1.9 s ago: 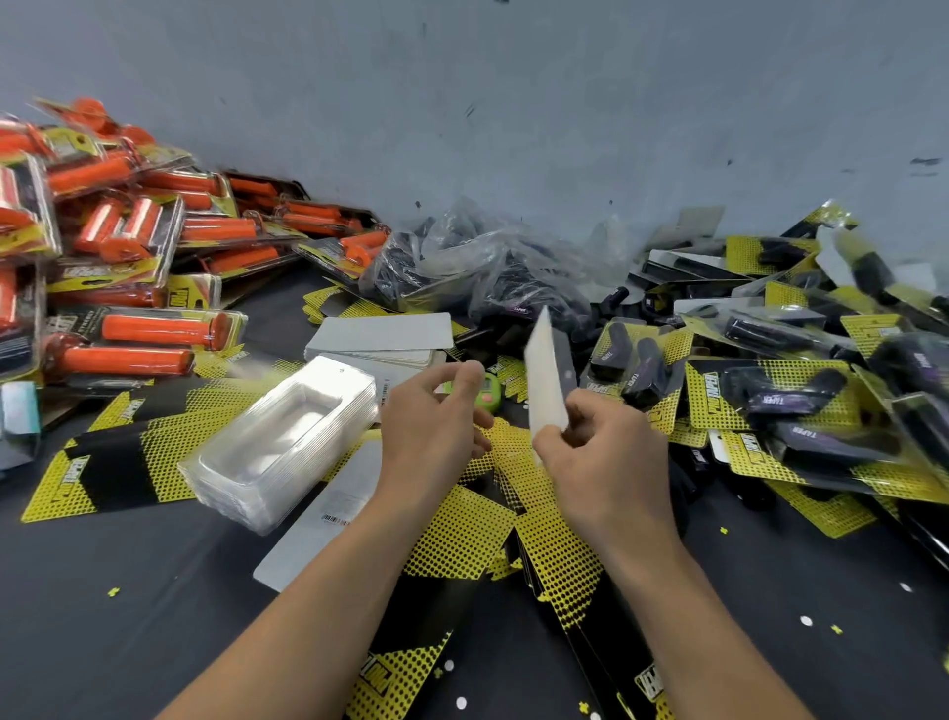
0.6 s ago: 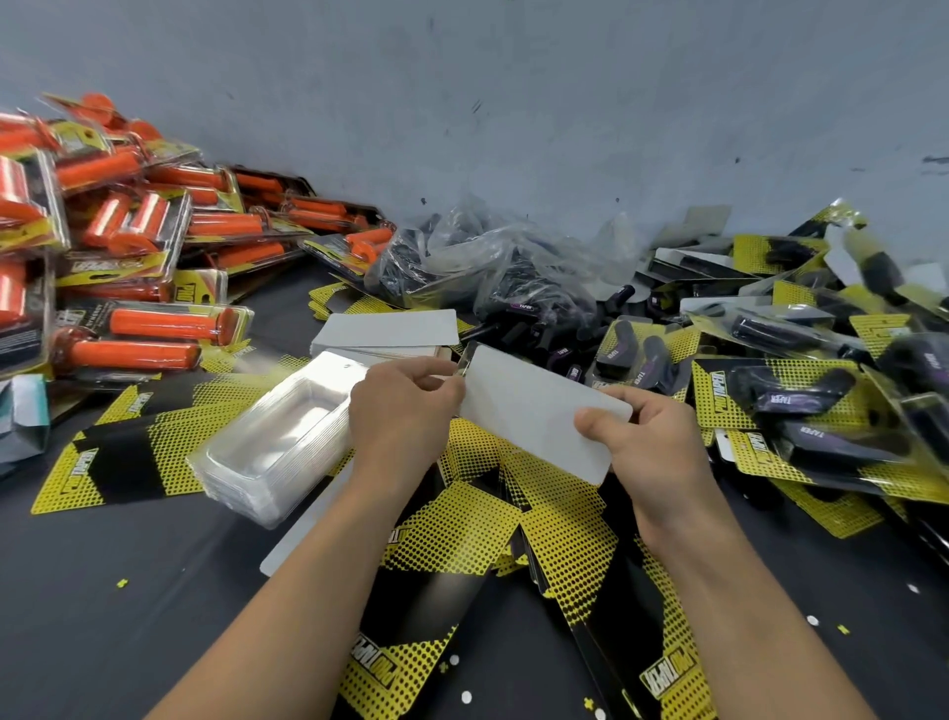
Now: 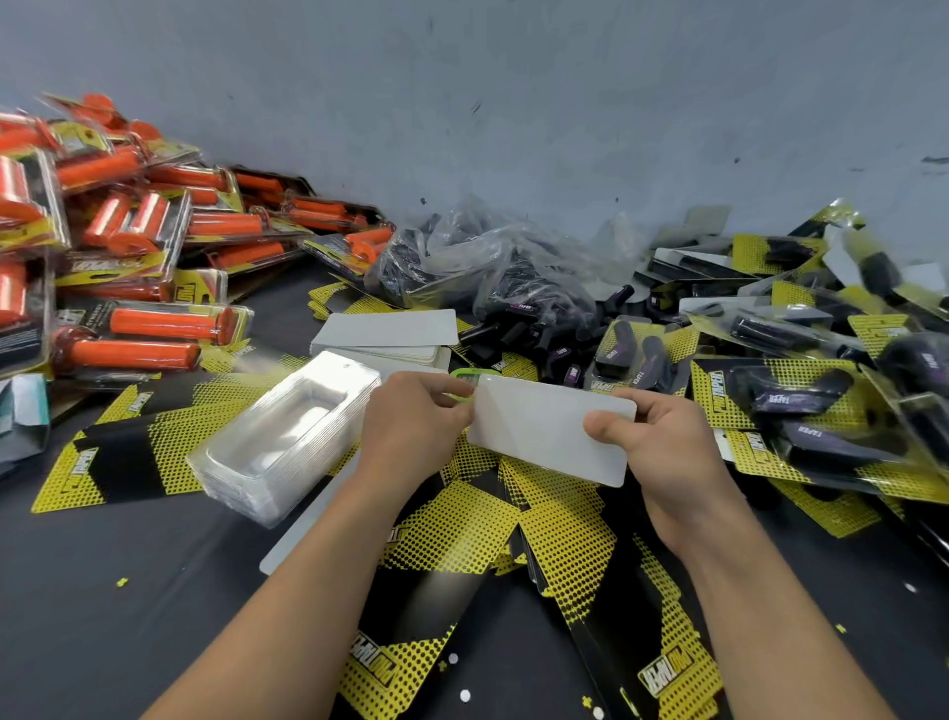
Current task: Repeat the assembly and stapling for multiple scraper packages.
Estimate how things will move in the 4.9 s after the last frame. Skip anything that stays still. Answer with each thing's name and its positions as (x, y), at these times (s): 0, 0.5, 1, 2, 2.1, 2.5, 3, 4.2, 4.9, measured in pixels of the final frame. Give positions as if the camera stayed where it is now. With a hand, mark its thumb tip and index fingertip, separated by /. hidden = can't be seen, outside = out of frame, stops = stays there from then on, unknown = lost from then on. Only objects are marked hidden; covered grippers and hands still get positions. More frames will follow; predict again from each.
yellow carded scraper package: (550, 428) (549, 429) (562, 420) (561, 422) (563, 419) (566, 421) (541, 428) (482, 390) (501, 384)
left hand: (470, 399)/(473, 384) (469, 413)/(471, 398) (476, 402)/(489, 398) (474, 410)/(476, 409) (473, 407)/(478, 397) (477, 406)/(479, 384) (472, 408)/(463, 334) (471, 385)/(462, 378) (490, 392)/(495, 354)
right hand: (579, 419)/(580, 410) (583, 419)/(580, 408) (600, 410)/(588, 393) (603, 403)/(591, 399) (604, 401)/(592, 396) (607, 399)/(596, 393) (575, 413)/(579, 412) (493, 452)/(497, 422) (533, 470)/(523, 467)

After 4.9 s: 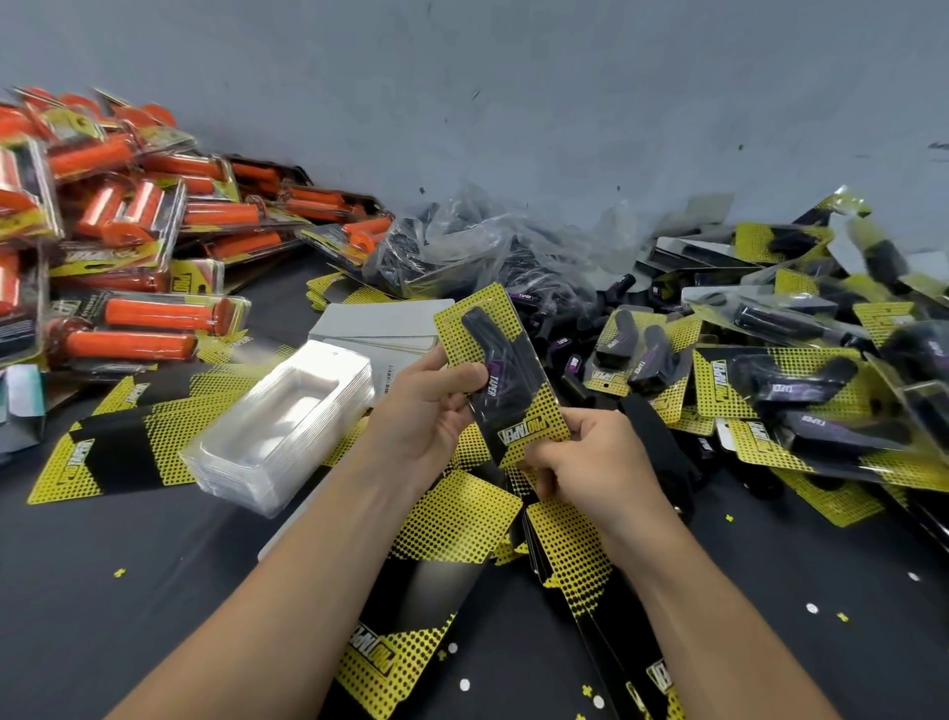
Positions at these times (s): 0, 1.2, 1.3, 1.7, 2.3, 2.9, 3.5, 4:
yellow carded scraper package: (501, 374) (487, 374) (484, 372) (474, 370) (484, 350) (506, 349) (501, 354) (509, 360)
black stapler: (660, 454) (616, 432) (600, 432) (603, 485) (583, 472) (582, 479) (587, 482) (624, 493)
left hand: (490, 382)/(495, 344) (476, 384)/(479, 364) (475, 382)/(475, 363) (465, 369)/(446, 355) (469, 360)/(474, 331) (491, 363)/(501, 332) (486, 359)/(484, 343) (489, 361)/(486, 348)
right hand: (533, 460)/(524, 458) (616, 425)/(643, 398) (586, 422)/(614, 400) (563, 412)/(566, 454) (527, 477)/(532, 432) (526, 451)/(519, 421) (529, 458)/(527, 432) (556, 392)/(557, 391)

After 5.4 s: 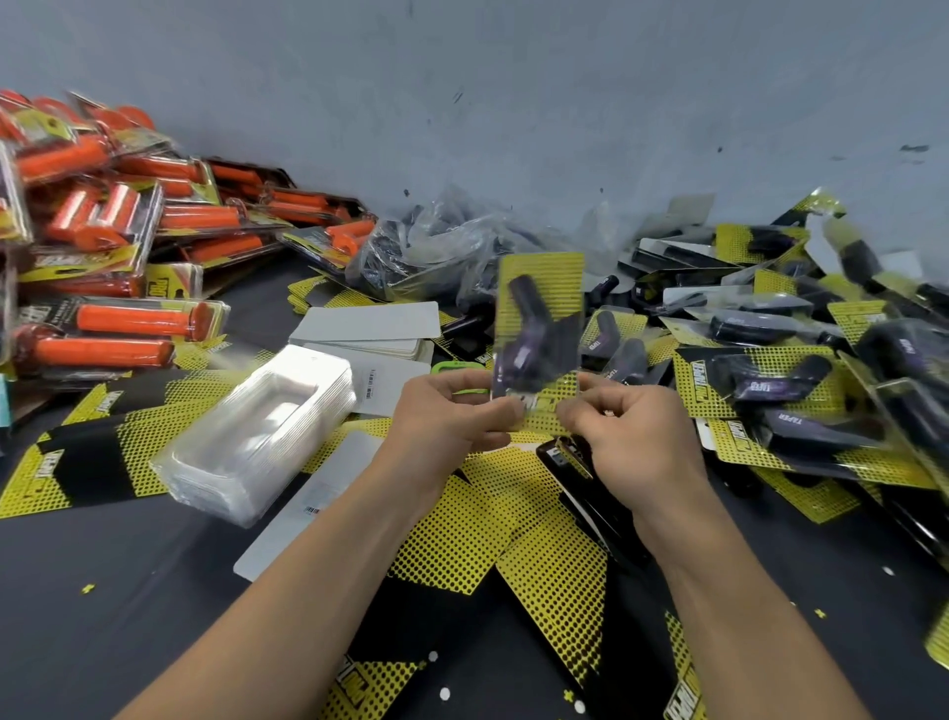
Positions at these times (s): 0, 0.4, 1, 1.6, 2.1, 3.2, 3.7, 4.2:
yellow carded scraper package: (537, 341) (557, 349) (497, 408) (636, 292) stops
stack of clear plastic blisters: (255, 434) (255, 434) (255, 434) (255, 434) (267, 434) (283, 458) stops
single clear plastic blister: hidden hidden hidden hidden hidden (505, 361) (510, 366) (477, 389)
left hand: (522, 411)/(514, 385) (501, 414)/(511, 398) (433, 354)/(443, 351) (455, 349)/(463, 349) (284, 378)/(285, 339) (485, 370)/(465, 381) (488, 367)/(509, 376) (450, 362)/(493, 365)
right hand: (554, 400)/(552, 416) (555, 422)/(553, 447) (543, 444)/(550, 447) (610, 370)/(607, 401) (467, 459)/(464, 423) (501, 404)/(508, 365) (512, 400)/(496, 432) (563, 342)/(556, 355)

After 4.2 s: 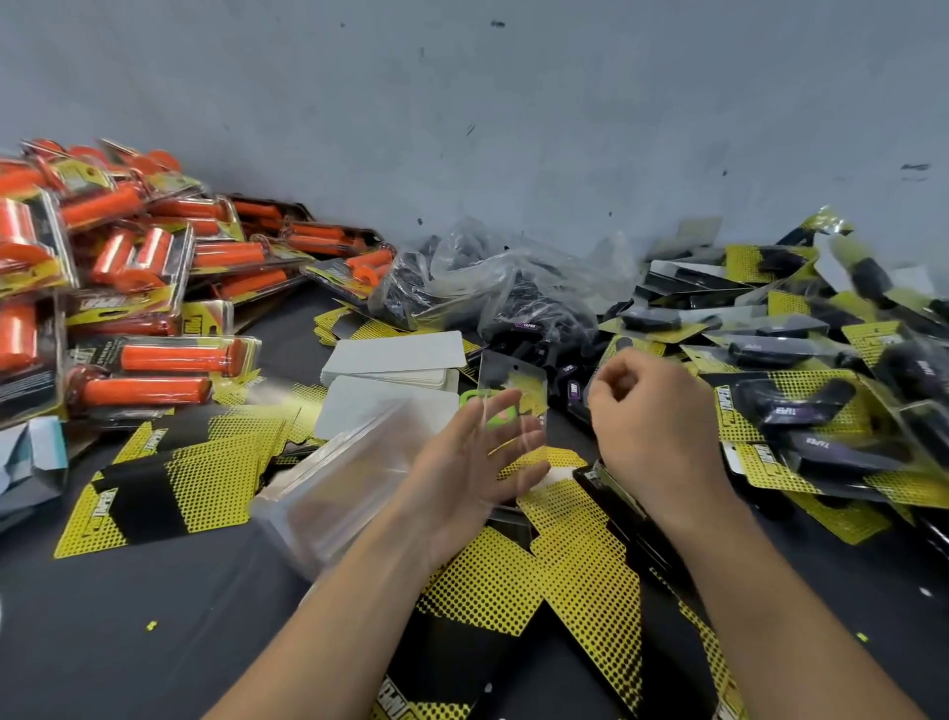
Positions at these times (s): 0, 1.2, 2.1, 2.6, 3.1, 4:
single clear plastic blister: (510, 420) (520, 441) (527, 418) (521, 416) (536, 450) (518, 420)
black angled scraper: hidden (506, 449) (499, 461) (502, 461) (537, 463) (503, 412)
yellow and black backing card with white reverse: hidden (598, 634) (598, 634) (598, 634) (598, 634) (615, 661)
left hand: (485, 396)/(524, 396) (505, 401)/(545, 408) (513, 404)/(553, 422) (501, 428)/(545, 398) (492, 397)/(543, 409) (496, 399)/(533, 408)
right hand: (593, 373)/(587, 386) (550, 409)/(527, 410) (478, 477)/(475, 410) (504, 454)/(499, 409) (599, 410)/(593, 423) (576, 628)/(595, 548)

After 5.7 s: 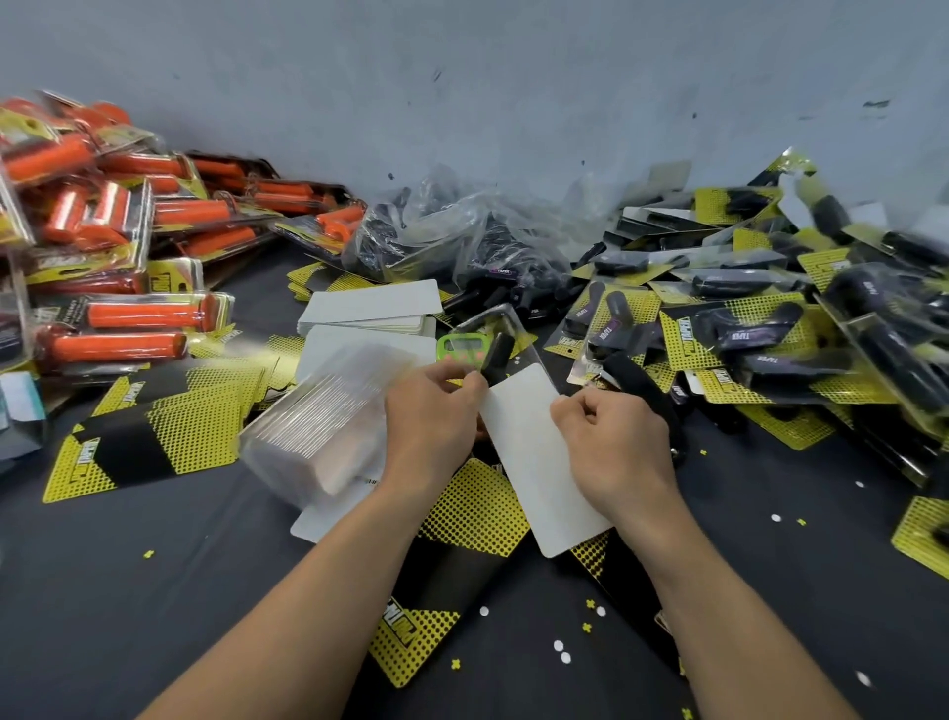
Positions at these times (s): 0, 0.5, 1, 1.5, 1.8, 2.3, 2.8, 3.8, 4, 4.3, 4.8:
single clear plastic blister: (497, 359) (504, 363) (506, 362) (518, 360) (522, 358) (531, 336) (511, 337) (494, 370) (496, 365) (503, 362) (509, 345)
black angled scraper: (497, 356) (504, 361) (501, 367) (510, 368) (511, 365) (532, 336) (512, 337) hidden hidden hidden (524, 356)
yellow and black backing card with white reverse: (543, 460) (552, 459) (554, 455) (563, 464) (561, 465) (564, 441) (532, 435) (504, 375) (504, 363) (512, 358) (510, 337)
left hand: (473, 374)/(494, 374) (471, 378)/(474, 369) (473, 395)/(476, 380) (494, 414)/(492, 351) (494, 418)/(499, 325) (512, 417)/(499, 296) (481, 397)/(470, 314) (467, 351)/(471, 370) (473, 345)/(478, 389) (487, 349)/(488, 410) (495, 341)/(520, 367)
right hand: (563, 391)/(570, 441) (563, 394)/(575, 443) (574, 400)/(584, 449) (558, 408)/(574, 448) (556, 402)/(582, 452) (568, 377)/(593, 440) (522, 410)/(528, 425) (517, 437)/(508, 433) (520, 426)/(522, 449) (537, 401)/(528, 423) (529, 407)/(532, 399)

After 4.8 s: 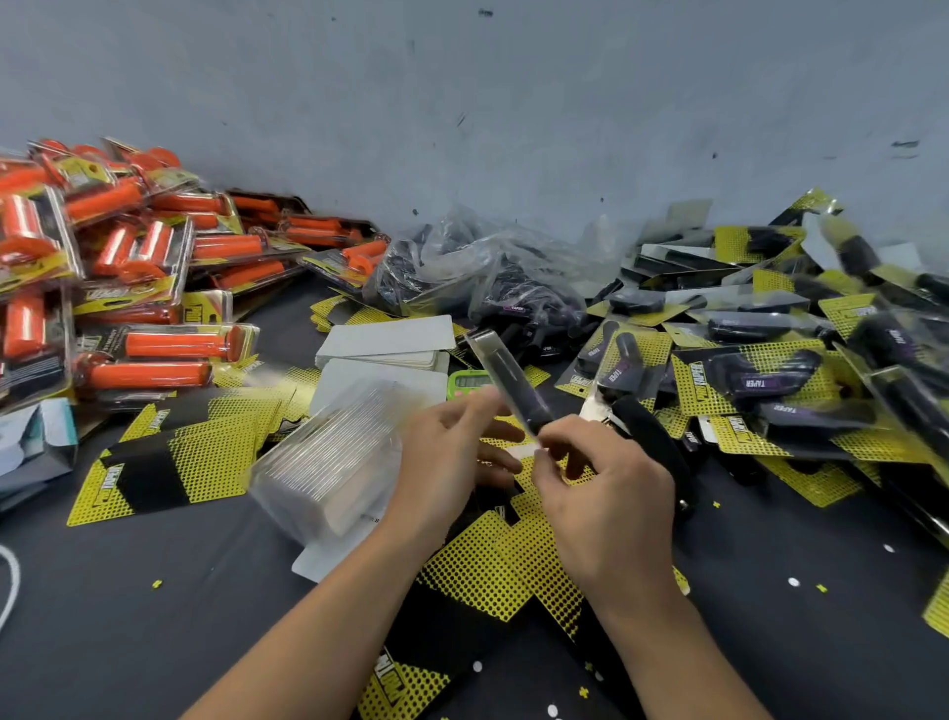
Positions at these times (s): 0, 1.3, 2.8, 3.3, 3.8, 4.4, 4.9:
black stapler: (652, 445) (636, 440) (597, 471) (587, 473) (623, 478) (672, 486) (672, 486)
single clear plastic blister: (513, 389) (482, 399) (479, 372) (491, 375) (515, 403) (504, 417) (513, 406)
black angled scraper: (528, 401) (483, 391) (471, 368) (480, 371) (512, 395) (504, 415) (511, 406)
yellow and black backing card with white reverse: (507, 389) (483, 400) (481, 372) (493, 375) (516, 402) (505, 417) (513, 405)
left hand: (499, 385)/(525, 410) (490, 445)/(480, 398) (492, 407)/(486, 370) (497, 416)/(501, 367) (511, 453)/(519, 395) (461, 349)/(489, 357) (476, 384)/(497, 375)
right hand: (531, 452)/(534, 445) (621, 442)/(662, 416) (565, 518)/(582, 415) (558, 522)/(562, 426) (584, 406)/(590, 356) (544, 417)/(534, 393) (535, 447)/(510, 416)

